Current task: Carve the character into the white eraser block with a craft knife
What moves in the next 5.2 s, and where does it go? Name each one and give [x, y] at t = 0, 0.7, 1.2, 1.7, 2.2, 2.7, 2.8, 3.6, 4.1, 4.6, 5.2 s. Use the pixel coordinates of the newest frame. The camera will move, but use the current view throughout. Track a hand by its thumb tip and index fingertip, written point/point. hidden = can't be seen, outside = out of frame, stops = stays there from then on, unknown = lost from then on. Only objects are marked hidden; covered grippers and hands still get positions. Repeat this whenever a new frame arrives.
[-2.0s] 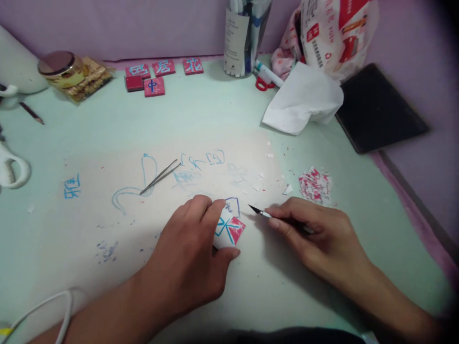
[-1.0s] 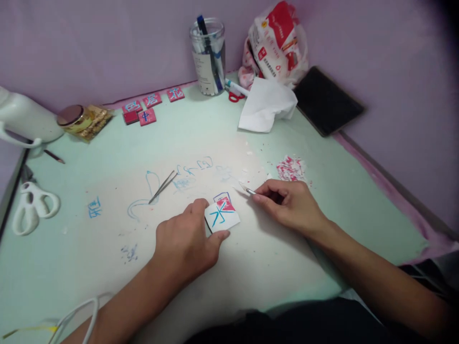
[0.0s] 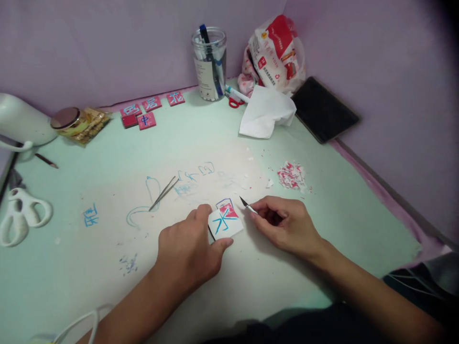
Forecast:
silver craft knife: [264, 217] [262, 215] [257, 206] [257, 208] [255, 210] [253, 213] [253, 213] [253, 215] stops
right hand: [252, 214]/[250, 215] [253, 215]/[249, 213] [252, 206]/[244, 202] [251, 207]/[244, 205] [247, 211]/[243, 210] [245, 212]/[240, 212] [245, 212]/[241, 212] [244, 213]/[240, 213] [245, 213]/[241, 214] [246, 214]/[243, 218] [247, 214]/[243, 219]

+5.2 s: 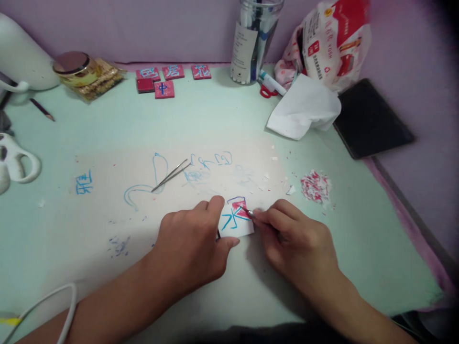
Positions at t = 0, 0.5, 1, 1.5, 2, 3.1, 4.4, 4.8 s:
silver craft knife: [269, 224] [269, 224] [269, 222] [269, 223] [275, 227] [269, 214] stops
left hand: [225, 232]/[218, 210] [225, 232]/[219, 210] [225, 233]/[219, 213] [225, 233]/[218, 213] [226, 232]/[218, 215] [225, 232]/[216, 217] stops
right hand: [263, 219]/[257, 223] [263, 218]/[256, 223] [262, 214]/[262, 228] [263, 216]/[263, 229] [270, 221]/[267, 232] [273, 213]/[254, 207] [270, 216]/[252, 212] [266, 212]/[253, 213]

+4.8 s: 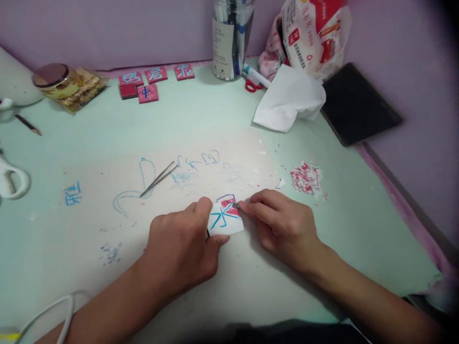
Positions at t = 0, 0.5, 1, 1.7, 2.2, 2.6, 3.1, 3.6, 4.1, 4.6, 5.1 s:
silver craft knife: [256, 212] [258, 217] [258, 216] [253, 208] [250, 203] [246, 205] [261, 195] [261, 211] [259, 210] stops
left hand: [216, 230]/[206, 219] [215, 231]/[205, 216] [216, 232]/[205, 216] [215, 233]/[208, 222] [215, 235]/[208, 224] [214, 235]/[207, 223] [215, 234]/[208, 222] [227, 235]/[209, 225] [225, 233]/[209, 225] stops
right hand: [255, 208]/[243, 210] [259, 215]/[245, 215] [257, 214]/[244, 215] [248, 206]/[230, 203] [246, 206]/[234, 206] [244, 206]/[236, 207] [252, 198]/[251, 194] [256, 207]/[244, 202] [259, 208]/[244, 205] [255, 207]/[242, 204] [253, 205]/[241, 205]

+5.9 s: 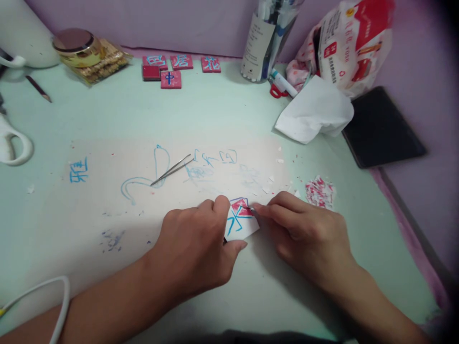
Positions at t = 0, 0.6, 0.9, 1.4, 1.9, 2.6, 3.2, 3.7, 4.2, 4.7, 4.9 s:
silver craft knife: [271, 216] [270, 212] [270, 214] [282, 217] [271, 210] [271, 215] [275, 218] [277, 219] [272, 216] stops
left hand: [233, 237]/[220, 226] [229, 236]/[220, 229] [229, 234]/[218, 225] [230, 234]/[218, 226] [227, 235]/[217, 227] [228, 234]/[217, 224] [226, 234]/[217, 220] [229, 237]/[216, 224] [227, 236]/[216, 227] [219, 231]/[230, 205] [219, 228]/[235, 203]
right hand: [270, 211]/[254, 211] [271, 212]/[261, 219] [274, 214]/[258, 216] [277, 217]/[263, 212] [275, 210]/[254, 205] [271, 211]/[253, 209] [276, 217]/[259, 215] [276, 215]/[258, 210] [269, 214]/[253, 212] [275, 213]/[255, 213] [274, 214]/[256, 214]

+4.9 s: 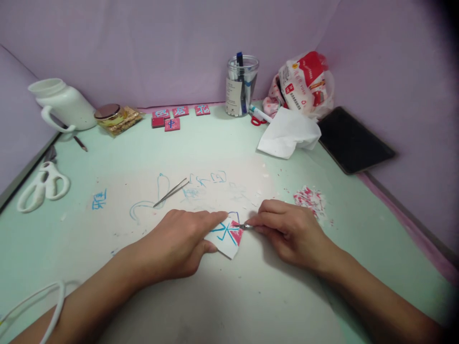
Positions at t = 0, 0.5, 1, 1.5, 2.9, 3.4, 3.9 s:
silver craft knife: [262, 227] [262, 228] [263, 231] [264, 229] [247, 219] [276, 194] [269, 207]
right hand: [264, 225]/[246, 226] [266, 227]/[248, 228] [264, 229]/[248, 230] [261, 226]/[249, 229] [252, 222]/[241, 220] [268, 198]/[262, 195] [261, 206]/[258, 204]

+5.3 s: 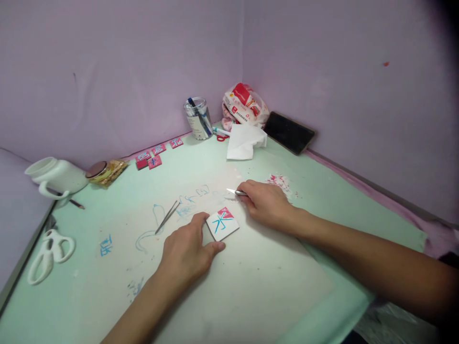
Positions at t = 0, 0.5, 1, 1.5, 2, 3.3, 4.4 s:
white and pink eraser block with a blue character: [222, 224] [222, 224] [222, 224] [221, 226] [223, 234] stops
silver craft knife: [246, 194] [245, 196] [248, 190] [249, 211] [251, 218] [243, 224] [242, 222]
left hand: [217, 239]/[206, 218] [218, 239]/[206, 219] [218, 241]/[207, 220] [222, 238]/[204, 216] [222, 246]/[219, 230] [221, 245]/[220, 237] [221, 246]/[220, 235]
right hand: [246, 197]/[239, 196] [245, 198]/[239, 196] [243, 196]/[239, 192] [246, 209]/[240, 211] [252, 217]/[250, 222] [243, 221]/[239, 230] [248, 218]/[241, 231]

